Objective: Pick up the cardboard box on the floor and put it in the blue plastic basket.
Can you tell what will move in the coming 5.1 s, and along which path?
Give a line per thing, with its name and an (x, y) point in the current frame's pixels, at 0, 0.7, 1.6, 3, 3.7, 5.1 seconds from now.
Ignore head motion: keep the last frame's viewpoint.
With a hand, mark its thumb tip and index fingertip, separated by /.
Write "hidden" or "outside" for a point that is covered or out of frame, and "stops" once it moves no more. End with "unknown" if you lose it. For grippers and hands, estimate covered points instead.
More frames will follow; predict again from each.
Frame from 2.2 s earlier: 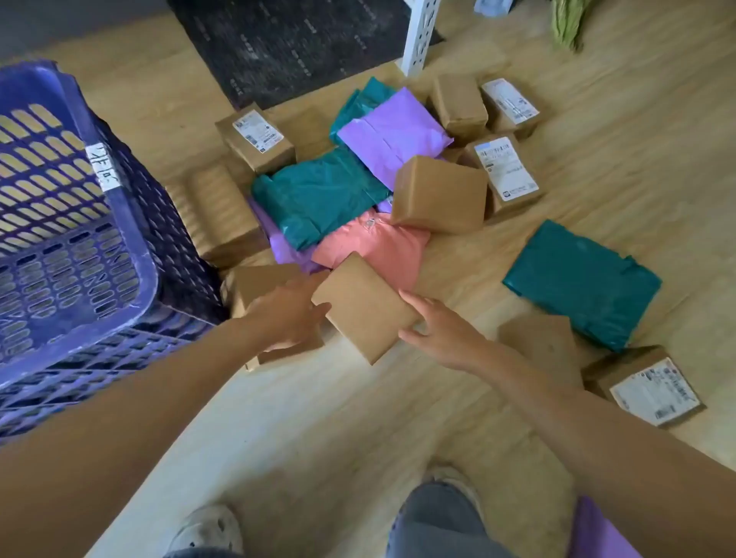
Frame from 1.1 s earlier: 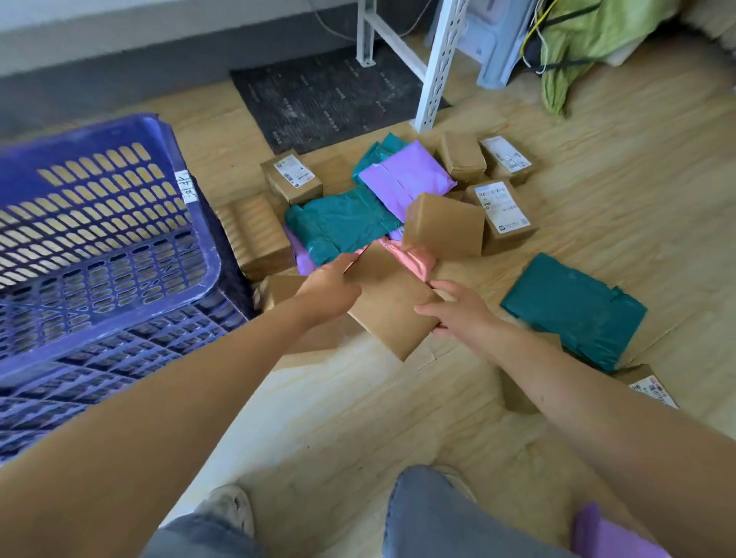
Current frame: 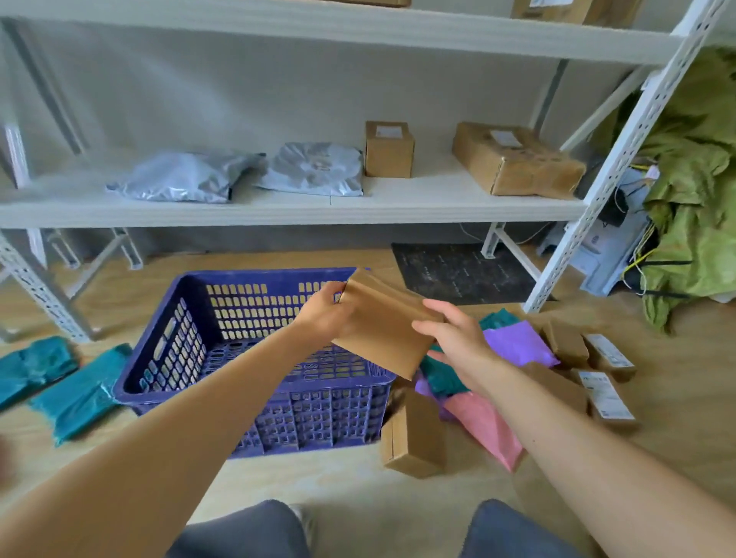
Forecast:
cardboard box with white label: (383, 323) (311, 323) (317, 339) (328, 341) (331, 340) (352, 333)
left hand: (352, 297)/(349, 280) (281, 300)/(273, 304) (290, 323)/(286, 336) (302, 330)/(302, 331) (314, 316)/(314, 318) (345, 341)/(340, 318)
right hand: (414, 320)/(421, 297) (351, 328)/(354, 303) (344, 320)/(344, 329) (342, 343)/(354, 335) (336, 339)/(353, 344) (352, 336)/(358, 323)

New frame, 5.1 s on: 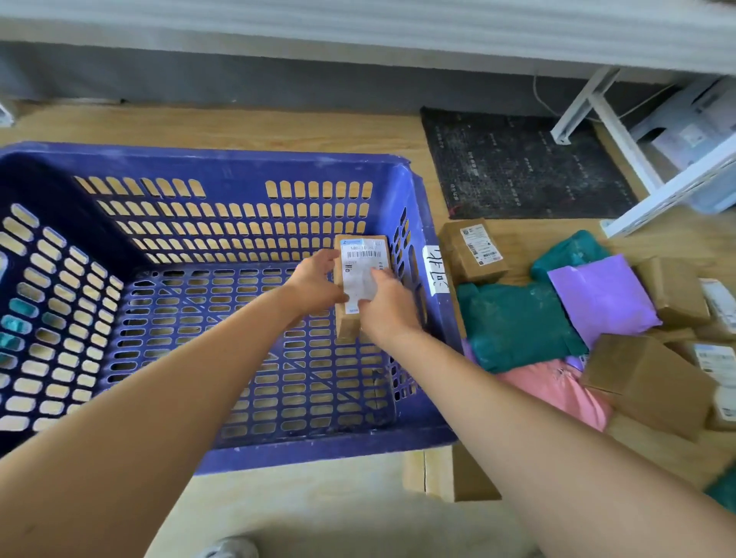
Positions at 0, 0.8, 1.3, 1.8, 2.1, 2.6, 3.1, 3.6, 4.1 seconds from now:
cardboard box with white label: (451, 474) (451, 474) (451, 474) (458, 440) (465, 442) (490, 442) (650, 446) outside (449, 325)
left hand: (351, 299)/(342, 252) (491, 409)/(497, 354) (471, 479)/(490, 442) (424, 452)/(409, 464) (462, 484)/(442, 463) (488, 488)/(461, 431) (569, 517)/(576, 421) (579, 542)/(681, 382) (276, 310)/(315, 274)
right hand: (364, 295)/(375, 267) (552, 416)/(555, 367) (496, 467)/(496, 437) (470, 465)/(488, 427) (466, 464)/(488, 424) (489, 456)/(509, 429) (645, 483)/(651, 422) outside (548, 349)/(459, 298)

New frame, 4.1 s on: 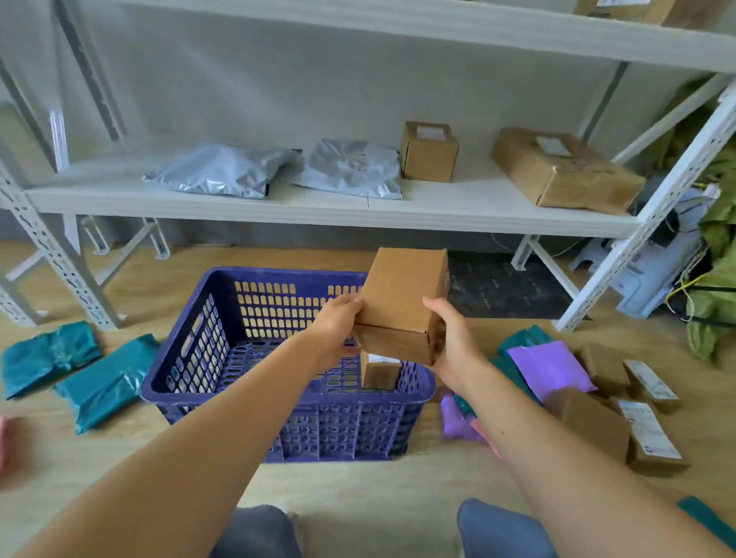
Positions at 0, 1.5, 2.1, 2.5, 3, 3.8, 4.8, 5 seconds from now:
cardboard box with white label: (403, 303) (334, 331) (342, 342) (347, 341) (358, 352) stops
left hand: (359, 303)/(367, 300) (326, 340)/(318, 327) (334, 358)/(334, 341) (336, 350)/(340, 336) (381, 305)/(379, 283) (571, 341)/(566, 338) (569, 405)/(560, 404) (570, 405)/(560, 410)
right hand: (416, 296)/(411, 307) (345, 340)/(343, 336) (358, 348)/(358, 353) (356, 347)/(356, 334) (404, 303)/(409, 283) (627, 371)/(633, 353) (617, 449)/(631, 446) (616, 451)/(626, 447)

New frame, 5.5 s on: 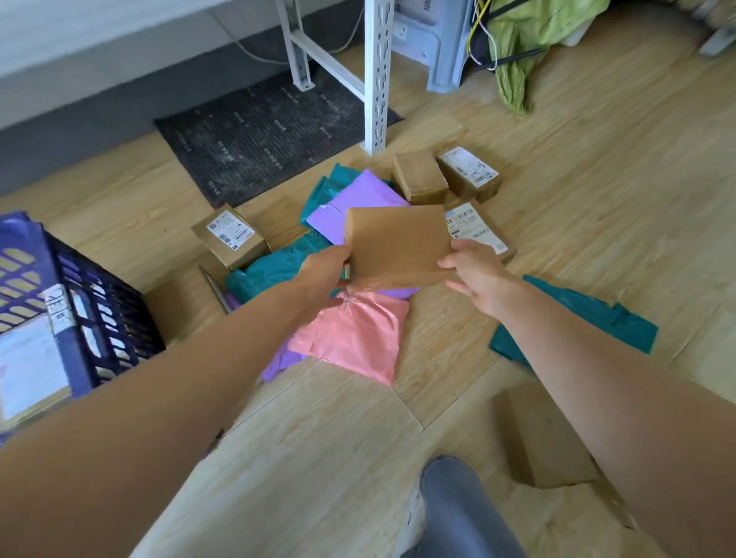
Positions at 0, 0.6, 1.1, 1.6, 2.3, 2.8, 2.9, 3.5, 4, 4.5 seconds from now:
plain taped cardboard box: (398, 246) (214, 177) outside outside outside outside outside (24, 402) (30, 393) (49, 384)
left hand: (350, 244)/(357, 253) outside/(32, 200) unknown
right hand: (441, 262)/(438, 246) (237, 204)/(253, 146) outside outside outside outside outside outside outside outside

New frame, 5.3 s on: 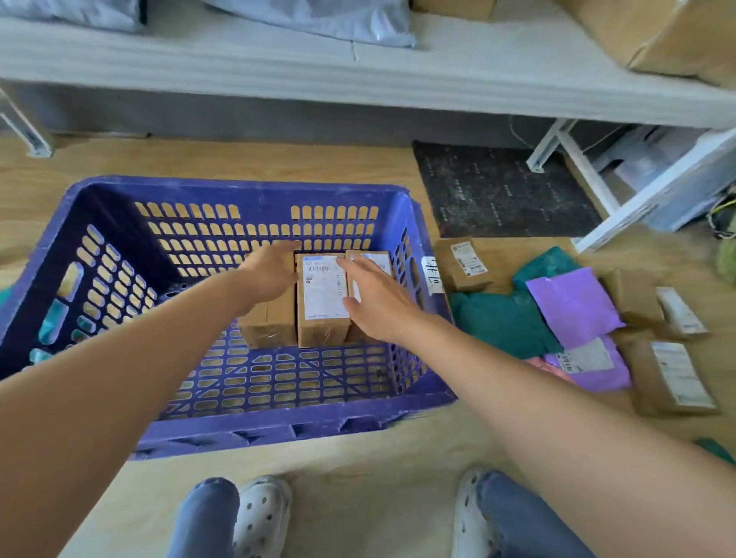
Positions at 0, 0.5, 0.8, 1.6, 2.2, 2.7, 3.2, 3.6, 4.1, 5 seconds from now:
wide cardboard box with large label: (673, 376) (673, 376) (673, 376) (673, 376) (659, 376) (687, 386) outside outside (697, 162) (202, 232)
left hand: (294, 272)/(297, 236) (507, 250)/(505, 220) (653, 290)/(643, 249) (668, 386)/(678, 373) (665, 407)/(640, 379) (675, 410)/(666, 390) outside outside (655, 237)/(635, 211) (165, 274)/(154, 238)
right hand: (347, 294)/(340, 249) (576, 290)/(581, 236) outside outside (696, 402)/(693, 394) (710, 413)/(708, 405) outside outside outside/(734, 168) (240, 263)/(256, 219)

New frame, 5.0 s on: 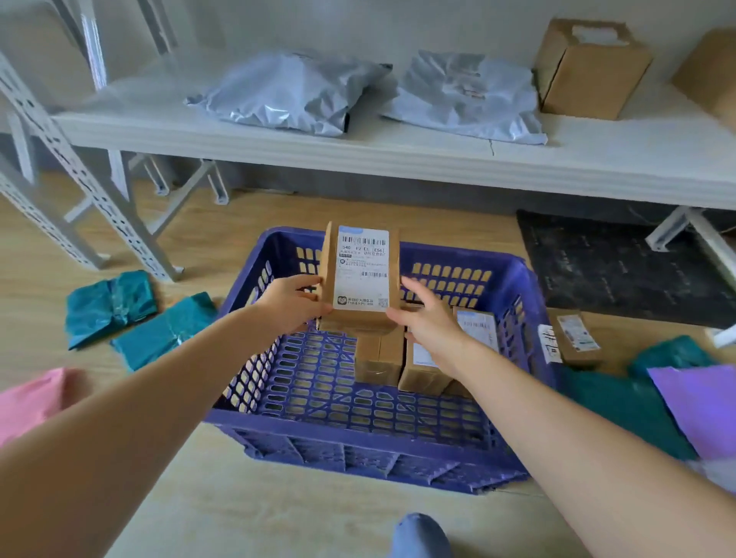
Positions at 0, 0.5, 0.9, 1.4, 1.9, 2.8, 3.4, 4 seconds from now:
wide cardboard box with large label: (360, 277) (329, 309) (331, 323) (336, 326) (337, 327) hidden hidden hidden
left hand: (331, 306)/(323, 277) (301, 334)/(302, 309) (313, 346)/(308, 322) (317, 347)/(311, 328) (348, 325)/(351, 299) outside outside outside
right hand: (386, 306)/(400, 271) (350, 335)/(360, 309) (346, 348)/(359, 325) (350, 350)/(359, 323) (391, 326)/(403, 301) outside outside outside

